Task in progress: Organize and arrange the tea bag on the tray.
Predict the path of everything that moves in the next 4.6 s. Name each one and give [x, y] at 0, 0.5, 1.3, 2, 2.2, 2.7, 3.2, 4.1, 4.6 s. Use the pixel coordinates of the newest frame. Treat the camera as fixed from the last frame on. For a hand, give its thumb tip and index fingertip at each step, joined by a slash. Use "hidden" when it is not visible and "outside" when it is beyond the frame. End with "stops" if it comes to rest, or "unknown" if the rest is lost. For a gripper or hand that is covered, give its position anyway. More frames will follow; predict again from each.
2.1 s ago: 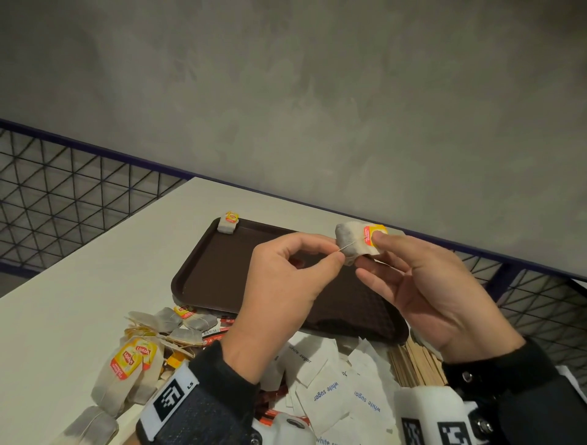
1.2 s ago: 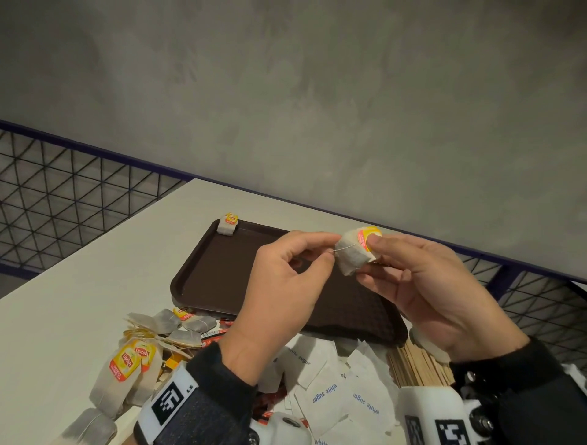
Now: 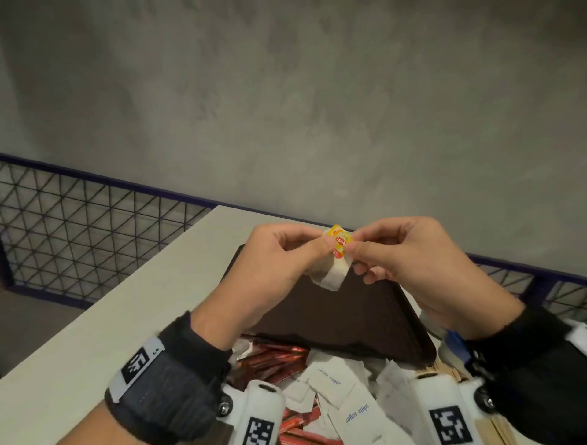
Lipton tea bag with yellow tag: [334, 259] [267, 248] [251, 260] [250, 251] stops
Lipton tea bag with yellow tag: hidden hidden hidden hidden hidden hidden hidden [248, 260] [239, 245]
Lipton tea bag with yellow tag: hidden hidden hidden hidden hidden [214, 360] [228, 318] [244, 278] [235, 263]
left hand: [328, 243]/[337, 244] [242, 230]/[252, 230] [183, 227]/[189, 228] [188, 229]/[192, 230] [190, 227]/[194, 228] [209, 245]/[212, 245] [225, 252]/[232, 258] [242, 272]/[248, 274] [236, 260]/[239, 263]
right hand: [346, 248]/[347, 249] [271, 238]/[272, 235] [243, 257]/[255, 249] [240, 255]/[258, 241] [236, 295]/[236, 289] [205, 364]/[214, 365] [231, 307]/[226, 302] [247, 256]/[250, 235] [239, 259]/[246, 246]

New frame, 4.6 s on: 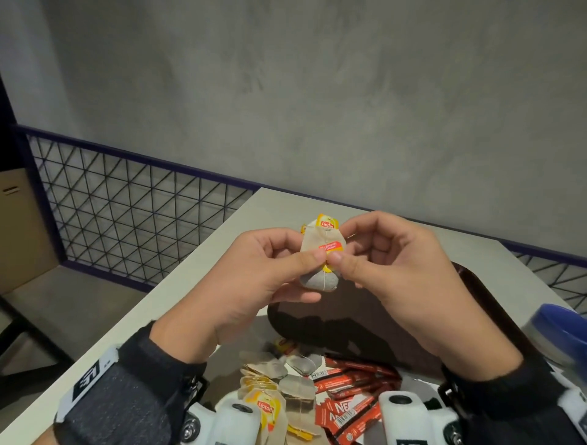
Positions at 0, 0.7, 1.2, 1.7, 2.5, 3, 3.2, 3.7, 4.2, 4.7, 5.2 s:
Lipton tea bag with yellow tag: [321, 239] [390, 296] [309, 252] [305, 253] stops
Lipton tea bag with yellow tag: [322, 263] [467, 378] [467, 394] [491, 380] [532, 354] [529, 329] [514, 306] [480, 311] [539, 377] [525, 376] [520, 345]
left hand: [324, 259]/[325, 263] [381, 270]/[404, 292] [315, 234]/[314, 249] [298, 249]/[299, 254] outside/[541, 328] [551, 310]/[537, 306] [527, 290]/[515, 285] [511, 288]/[506, 291] [568, 354]/[534, 342] [549, 335]/[541, 340] [528, 350]/[504, 306]
right hand: [330, 259]/[336, 241] [473, 379]/[477, 371] [488, 430]/[454, 392] unknown

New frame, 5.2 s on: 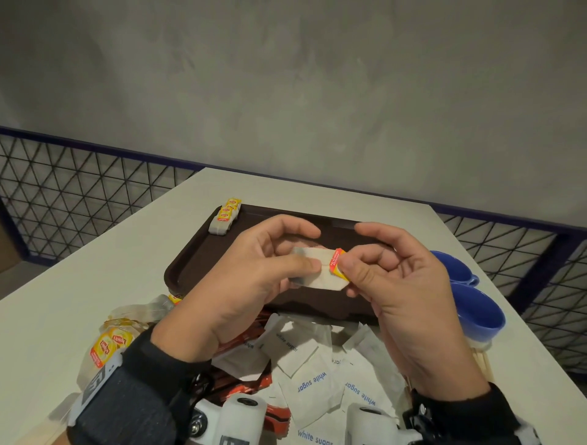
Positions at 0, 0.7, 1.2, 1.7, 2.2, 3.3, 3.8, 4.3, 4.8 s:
Lipton tea bag with yellow tag: [322, 269] [322, 276] [323, 267] [332, 258] [340, 261] [325, 265] [213, 234] [207, 230] [203, 228]
left hand: [323, 271]/[319, 240] [323, 263]/[329, 261] [326, 267]/[327, 254] [330, 263]/[331, 251] [330, 272]/[334, 263] [324, 248]/[314, 217] [83, 160]/[111, 161] [81, 185]/[103, 187] [106, 194]/[106, 198]
right hand: [347, 261]/[356, 225] [335, 280]/[356, 248] [353, 253]/[348, 247] [351, 259]/[349, 242] [355, 259]/[355, 244] [353, 255]/[350, 242] [218, 227]/[224, 223] [216, 230]/[213, 221] [207, 244]/[210, 229]

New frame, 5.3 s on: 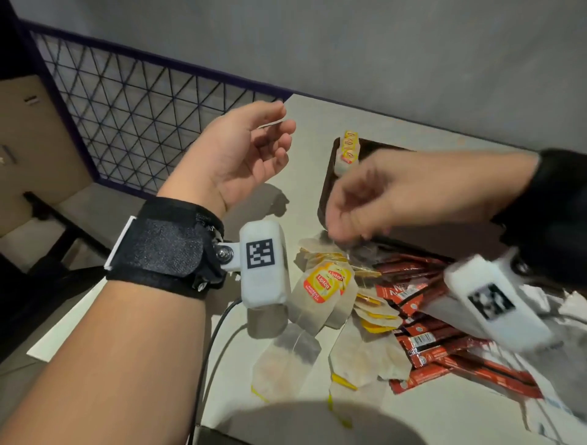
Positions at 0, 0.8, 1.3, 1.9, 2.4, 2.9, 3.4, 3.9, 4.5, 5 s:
bunch of Lipton tea bags: [323, 294] [320, 293] [382, 225] [384, 147] [361, 141] [348, 141] [341, 135] [332, 135] [292, 118] [301, 124]
Lipton tea bag with yellow tag: hidden hidden hidden hidden [397, 132] [401, 142] [398, 148] [402, 166] [349, 167] [344, 168]
Lipton tea bag with yellow tag: hidden hidden hidden hidden hidden hidden hidden [381, 133] [328, 111] [337, 120]
left hand: [283, 110]/[283, 115] [277, 109]/[277, 115] [362, 56]/[369, 90] [404, 166]/[423, 145] [392, 138]/[383, 131] [391, 136]/[381, 133] [382, 128]/[374, 132] [360, 120]/[357, 124] [314, 100]/[307, 105] [325, 106]/[319, 112]
right hand: [329, 240]/[332, 234] [304, 293]/[326, 278] [395, 225]/[388, 219] [392, 139]/[387, 119] [391, 131]/[391, 131] [394, 141]/[390, 136] [392, 144]/[396, 138] [397, 163]/[396, 152] [355, 170]/[346, 159] [343, 162]/[344, 148]

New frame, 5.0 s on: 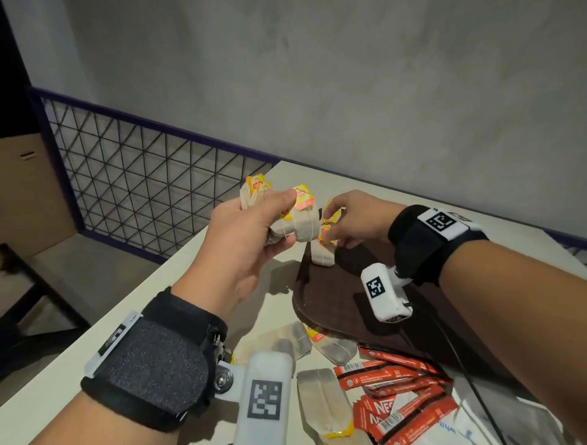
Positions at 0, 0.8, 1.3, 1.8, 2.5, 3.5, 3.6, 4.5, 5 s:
bunch of Lipton tea bags: [273, 209] [271, 211] [264, 207] [264, 205] [266, 202] [270, 209] [274, 212] [325, 226] [304, 224]
Lipton tea bag with yellow tag: [305, 215] [343, 233] [324, 266] [319, 260] [326, 252] stops
Lipton tea bag with yellow tag: hidden hidden hidden hidden hidden hidden hidden [341, 237] [343, 224]
left hand: [297, 193]/[292, 198] [300, 196]/[292, 200] [289, 190]/[283, 197] [291, 187]/[282, 194] [293, 185]/[285, 193] [296, 192]/[288, 199] [300, 195]/[294, 203] [345, 217]/[357, 224] [335, 216]/[335, 212]
right hand: [322, 238]/[324, 223] [342, 230]/[347, 227] [332, 264]/[329, 256] [314, 270]/[324, 246] [344, 252]/[333, 243] [339, 207]/[332, 214] [338, 205]/[334, 214] [355, 236]/[354, 237] [375, 217]/[364, 209]

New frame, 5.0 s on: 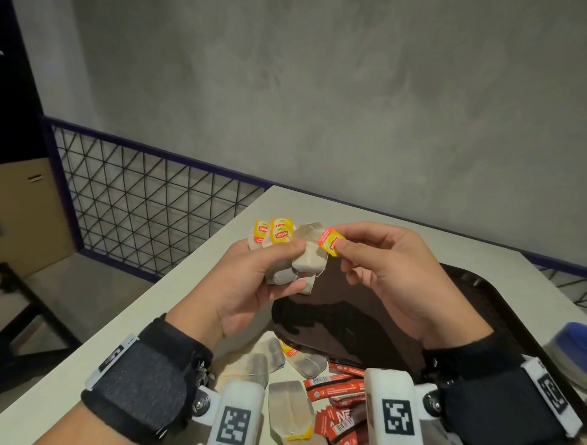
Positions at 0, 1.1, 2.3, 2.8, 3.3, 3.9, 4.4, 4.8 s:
bunch of Lipton tea bags: [278, 250] [238, 225] [236, 224] [276, 251] [275, 255] [274, 252] [285, 258] [286, 258]
Lipton tea bag with yellow tag: [311, 250] [273, 228] [270, 225] [294, 283] [290, 294] [289, 290] [306, 295] [309, 298]
left hand: [303, 243]/[307, 238] [261, 205]/[261, 210] [259, 203]/[260, 207] [307, 254]/[317, 259] [318, 271]/[319, 268] [309, 242]/[315, 263] [310, 248]/[316, 267] [318, 259]/[319, 263]
right hand: [336, 244]/[327, 237] [321, 295]/[319, 289] [287, 302]/[280, 299] [320, 260]/[304, 248] [323, 255]/[304, 242] [308, 266]/[311, 247] [316, 267]/[318, 274] [318, 268]/[318, 268]

